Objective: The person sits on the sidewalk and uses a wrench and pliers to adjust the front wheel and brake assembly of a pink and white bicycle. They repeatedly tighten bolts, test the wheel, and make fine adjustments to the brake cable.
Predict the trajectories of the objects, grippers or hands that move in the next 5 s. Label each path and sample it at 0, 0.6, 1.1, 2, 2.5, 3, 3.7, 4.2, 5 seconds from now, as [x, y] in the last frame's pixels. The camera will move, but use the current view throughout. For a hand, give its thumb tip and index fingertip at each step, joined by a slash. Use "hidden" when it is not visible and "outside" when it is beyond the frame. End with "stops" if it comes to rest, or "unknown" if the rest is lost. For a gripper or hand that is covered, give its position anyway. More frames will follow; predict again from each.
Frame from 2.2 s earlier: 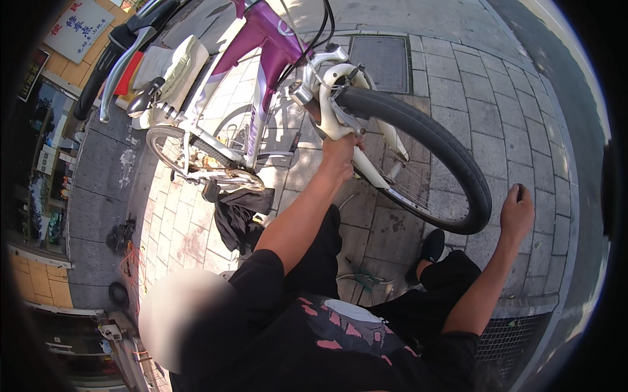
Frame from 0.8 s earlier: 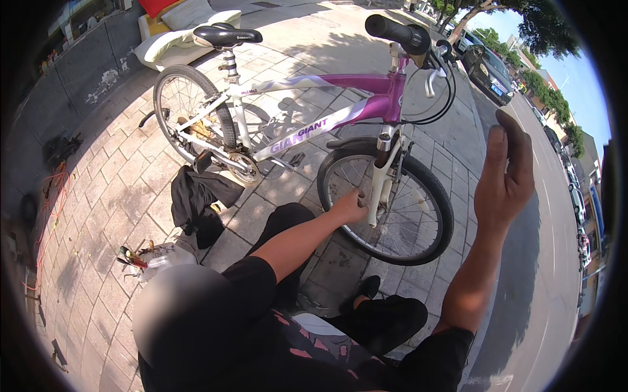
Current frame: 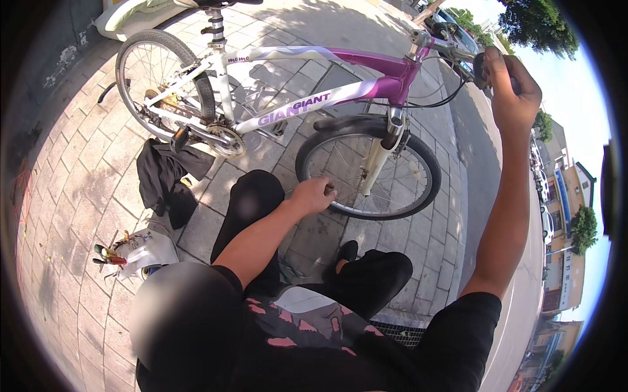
pink and white bicycle: [289, 98] [337, 122] [349, 133] [356, 146] [351, 157] [346, 167] [372, 154] [360, 144] [116, 51]
left hand: [334, 194]/[329, 187] [336, 190]/[332, 182] [336, 192]/[333, 186] [334, 205]/[332, 199] [329, 229]/[329, 219] [329, 211]/[325, 207] [315, 8]/[309, 12] [115, 196]/[114, 213] [81, 161]/[81, 179]
right hand: [489, 54]/[486, 64] [539, 180]/[545, 178] [536, 187]/[542, 188] [533, 214]/[535, 216] unknown

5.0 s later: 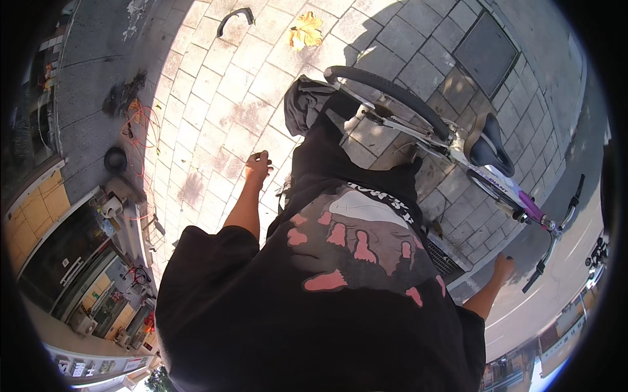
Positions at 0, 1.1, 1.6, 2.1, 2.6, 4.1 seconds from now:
left hand: [264, 150]/[260, 154] [231, 182]/[236, 187] [164, 150]/[172, 152] [177, 156]/[183, 162] [126, 121]/[132, 123] [112, 106]/[114, 109]
right hand: [501, 251]/[503, 256] [382, 116]/[383, 121] [298, 71]/[309, 75] [256, 41]/[265, 45] [192, 80]/[201, 81] [149, 47]/[151, 51]

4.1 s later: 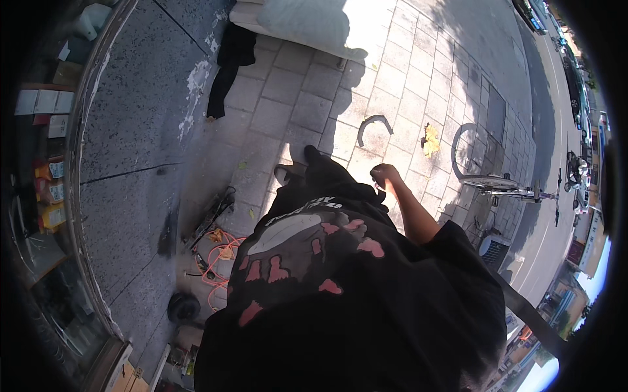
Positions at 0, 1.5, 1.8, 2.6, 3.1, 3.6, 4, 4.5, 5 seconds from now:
pink and white bicycle: [510, 190] [510, 190] [510, 190] [510, 190] [533, 194] [544, 199] [536, 201] stops
left hand: [244, 252]/[248, 256] [432, 91]/[425, 87] [438, 71]/[428, 70] [502, 101]/[496, 98] [525, 129]/[522, 124] [551, 186]/[555, 186] [550, 186]/[551, 189] [551, 190]/[552, 194] [552, 191]/[553, 194]
right hand: [375, 174]/[375, 179] [406, 214]/[399, 212] [431, 194]/[422, 198] [508, 186]/[503, 183] [522, 207]/[516, 202] [518, 218]/[510, 211] [517, 218]/[509, 209] [513, 214]/[504, 207] [504, 218]/[497, 215]

